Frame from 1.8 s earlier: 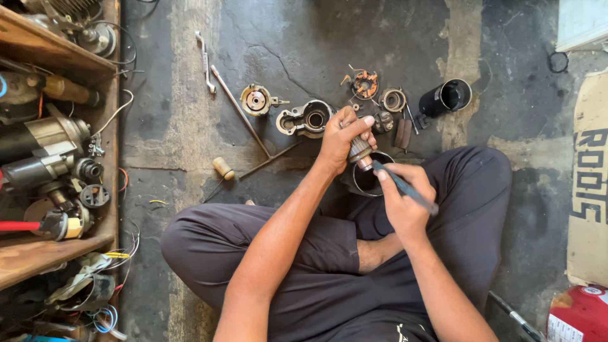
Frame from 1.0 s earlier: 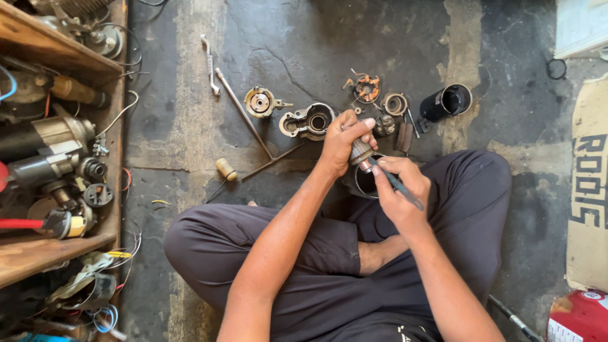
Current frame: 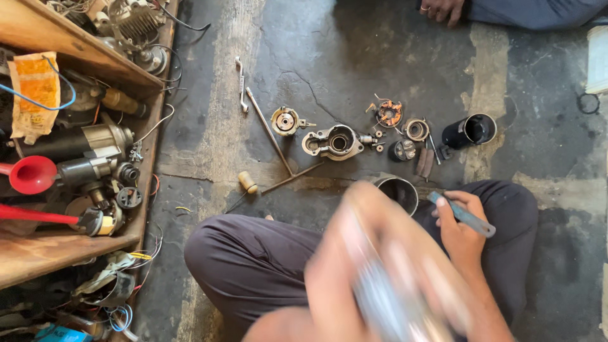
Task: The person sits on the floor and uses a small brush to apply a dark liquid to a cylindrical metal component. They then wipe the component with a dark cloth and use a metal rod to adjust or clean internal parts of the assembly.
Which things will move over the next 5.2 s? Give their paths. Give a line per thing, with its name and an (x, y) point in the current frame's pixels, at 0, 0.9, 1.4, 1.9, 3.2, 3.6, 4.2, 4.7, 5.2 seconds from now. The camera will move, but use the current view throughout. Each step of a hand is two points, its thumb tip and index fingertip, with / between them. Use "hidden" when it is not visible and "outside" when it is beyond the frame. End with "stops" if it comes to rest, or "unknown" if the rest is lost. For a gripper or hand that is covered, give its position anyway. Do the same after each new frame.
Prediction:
motor armature with copper commutator: (389, 304) (367, 199) (397, 200) (401, 207) (434, 120) (416, 98) stops
flat blue-grey blade tool: (462, 214) (422, 148) stops
cast metal nose housing: (333, 143) (333, 143) (333, 143) (333, 143) (333, 143) (333, 143) (328, 135) (344, 119) (331, 131)
wide hollow metal motor casing: (396, 197) (396, 197) (396, 197) (396, 197) (396, 197) (396, 197) (396, 197) (396, 197) (380, 190)
left hand: (346, 201)/(371, 233) (353, 173)/(357, 174) (389, 213)/(388, 209) (395, 223)/(400, 232) (363, 176)/(368, 183) (316, 153)/(314, 156) (286, 142)/(284, 139) (296, 133)/(270, 90) (310, 122)/(285, 106)
right hand: (441, 201)/(448, 195) (370, 225)/(390, 188) (402, 207)/(406, 194) (403, 209)/(408, 198) (426, 127)/(432, 126) (404, 109)/(425, 102) (332, 150)/(330, 120) (367, 147)/(378, 110) (366, 209)/(400, 165)

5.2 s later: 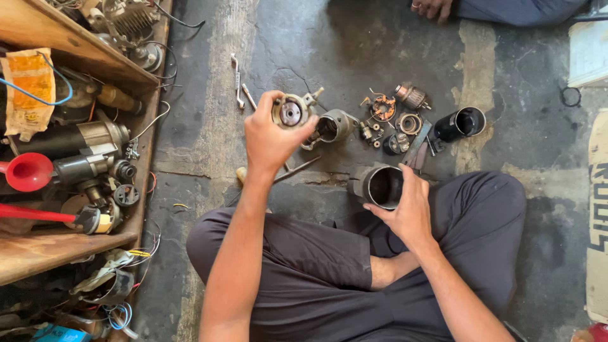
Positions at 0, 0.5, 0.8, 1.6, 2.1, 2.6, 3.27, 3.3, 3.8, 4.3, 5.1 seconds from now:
starter drive gear assembly with lever: (292, 112) (366, 183) (364, 185) (378, 200) (396, 198) (398, 203) (394, 206) (394, 205) (388, 210) (384, 209) (385, 203)
wide hollow metal motor casing: (383, 187) (381, 151) stops
left hand: (313, 118)/(288, 101) (344, 157)/(354, 159) (337, 158)/(349, 166) (363, 172)/(363, 178) (379, 191)/(380, 173) (379, 193)/(380, 178) (377, 195)/(378, 185) (377, 194)/(377, 185) (379, 195)/(365, 190) (374, 193)/(361, 189) (367, 182)/(357, 183)
right hand: (367, 207)/(402, 162) (372, 169)/(399, 123) (416, 207)/(400, 199) (382, 222)/(395, 198) (404, 219)/(413, 195) (408, 224)/(419, 199) (399, 224)/(408, 194) (399, 224)/(409, 192) (386, 230)/(399, 200) (380, 228)/(394, 198) (379, 223)/(395, 195)

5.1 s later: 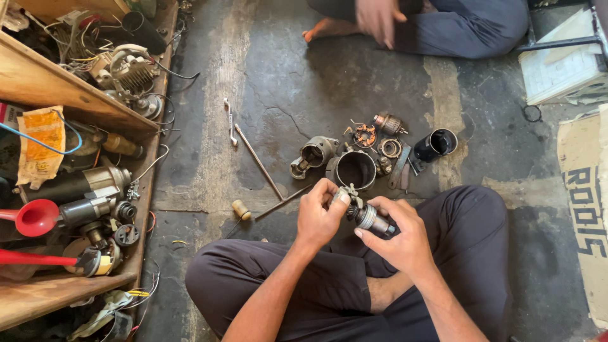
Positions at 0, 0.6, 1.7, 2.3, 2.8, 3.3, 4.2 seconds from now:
starter drive gear assembly with lever: (364, 214) (363, 211) (320, 199) (323, 200) (328, 208) (332, 206) (329, 199)
dark blue-grey cloth: hidden hidden (344, 75) (439, 187) (493, 239) (533, 277) (400, 246)
left hand: (346, 196)/(338, 199) (349, 205)/(347, 185) (297, 174)/(307, 180) (300, 175)/(310, 181) (308, 180)/(313, 186) stops
right hand: (361, 233)/(372, 205) (360, 232)/(371, 201) (416, 124)/(381, 124) (502, 169)/(438, 168) (521, 228)/(520, 230) (540, 272)/(551, 246) (427, 235)/(399, 228)

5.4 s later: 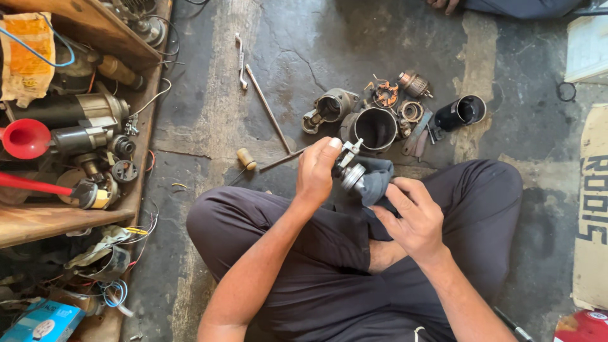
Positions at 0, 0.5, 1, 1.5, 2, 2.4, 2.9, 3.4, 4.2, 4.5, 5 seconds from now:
starter drive gear assembly with lever: (351, 174) (353, 173) (345, 164) (354, 171) (349, 174) (352, 166) (360, 176) (358, 172) (359, 169) (362, 172) (359, 182)
dark blue-grey cloth: (377, 181) (382, 184) (395, 207) (397, 205) (384, 204) (395, 210) (395, 207) (380, 206) (415, 198) (415, 191) (389, 186)
left hand: (336, 139)/(332, 158) (339, 142)/(342, 154) (325, 140)/(335, 143) (343, 150)/(342, 146) (343, 155)/(338, 151) (338, 151)/(336, 138) (346, 161)/(341, 145) (343, 149)/(343, 144) (373, 165)/(355, 139) (377, 165)/(359, 138) (387, 190)/(362, 158)
right hand: (371, 204)/(386, 183) (377, 205)/(389, 181) (409, 203)/(414, 193) (404, 202)/(402, 183) (366, 205)/(376, 188) (389, 204)/(395, 193) (402, 191)/(402, 175) (381, 196)/(381, 176) (450, 177)/(447, 162) (458, 180)/(450, 162) (394, 190)/(399, 155)

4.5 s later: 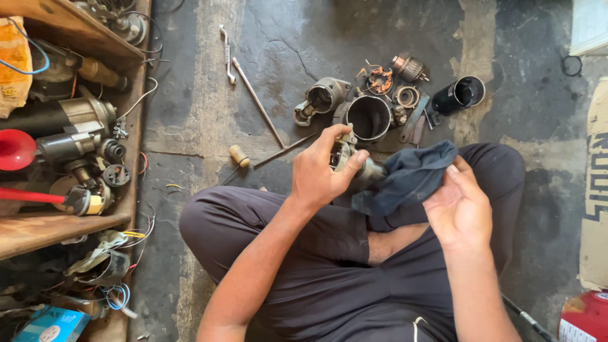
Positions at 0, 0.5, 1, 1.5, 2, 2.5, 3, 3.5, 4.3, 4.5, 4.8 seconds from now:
starter drive gear assembly with lever: (351, 162) (349, 173) (359, 175) (355, 177) (360, 177) (361, 175) (361, 182) (367, 185) (361, 175) (351, 166) (341, 159)
dark blue-grey cloth: (409, 178) (379, 176) (389, 200) (378, 178) (389, 179) (393, 180) (387, 183) (390, 198) (374, 199) (385, 192) (379, 252)
left hand: (366, 154)/(347, 126) (377, 179)/(350, 147) (381, 178)/(363, 153) (373, 175)/(360, 156) (378, 180)/(364, 159) (377, 179)/(365, 156) (379, 185)/(369, 166) (383, 189)/(376, 171) (354, 149)/(373, 158) (337, 143)/(362, 149) (320, 126)/(347, 140)
right hand: (453, 164)/(444, 145) (384, 179)/(388, 143) (409, 187)/(398, 173) (379, 156)/(381, 146) (396, 170)/(400, 146) (418, 140)/(410, 130) (375, 190)/(372, 165) (407, 159)/(390, 176) (359, 208)/(378, 205) (376, 203)/(385, 189) (389, 250)/(406, 236)

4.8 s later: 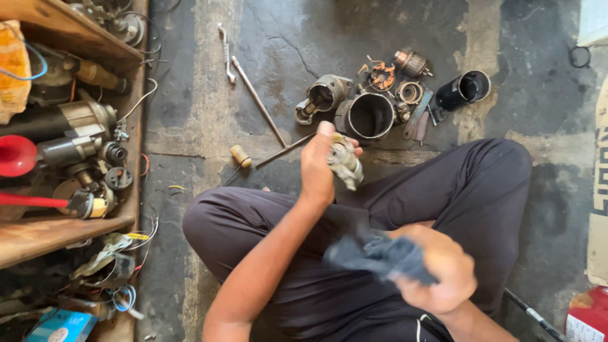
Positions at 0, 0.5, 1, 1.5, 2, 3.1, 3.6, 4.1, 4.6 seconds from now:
starter drive gear assembly with lever: (343, 159) (341, 169) (351, 175) (355, 180) (334, 166) (335, 170) (355, 195) (364, 192) (364, 187)
dark blue-grey cloth: (382, 255) (367, 207) (365, 203) (368, 209) (397, 202) (381, 176) (374, 182) (381, 178) (385, 175)
left hand: (321, 126)/(349, 140) (317, 136)/(357, 160) (333, 140)/(362, 148) (342, 149)/(364, 163) (301, 139)/(342, 150) (327, 152)/(344, 154) (367, 167)/(362, 169) (371, 169)/(366, 170) (374, 179)/(369, 170)
right hand: (392, 252)/(409, 238) (358, 201)/(362, 170) (359, 200)/(362, 189) (359, 209)/(365, 201) (445, 192)/(423, 172) (391, 163)/(383, 164) (380, 207)/(376, 193) (378, 210)/(378, 198) (370, 215)/(371, 202)

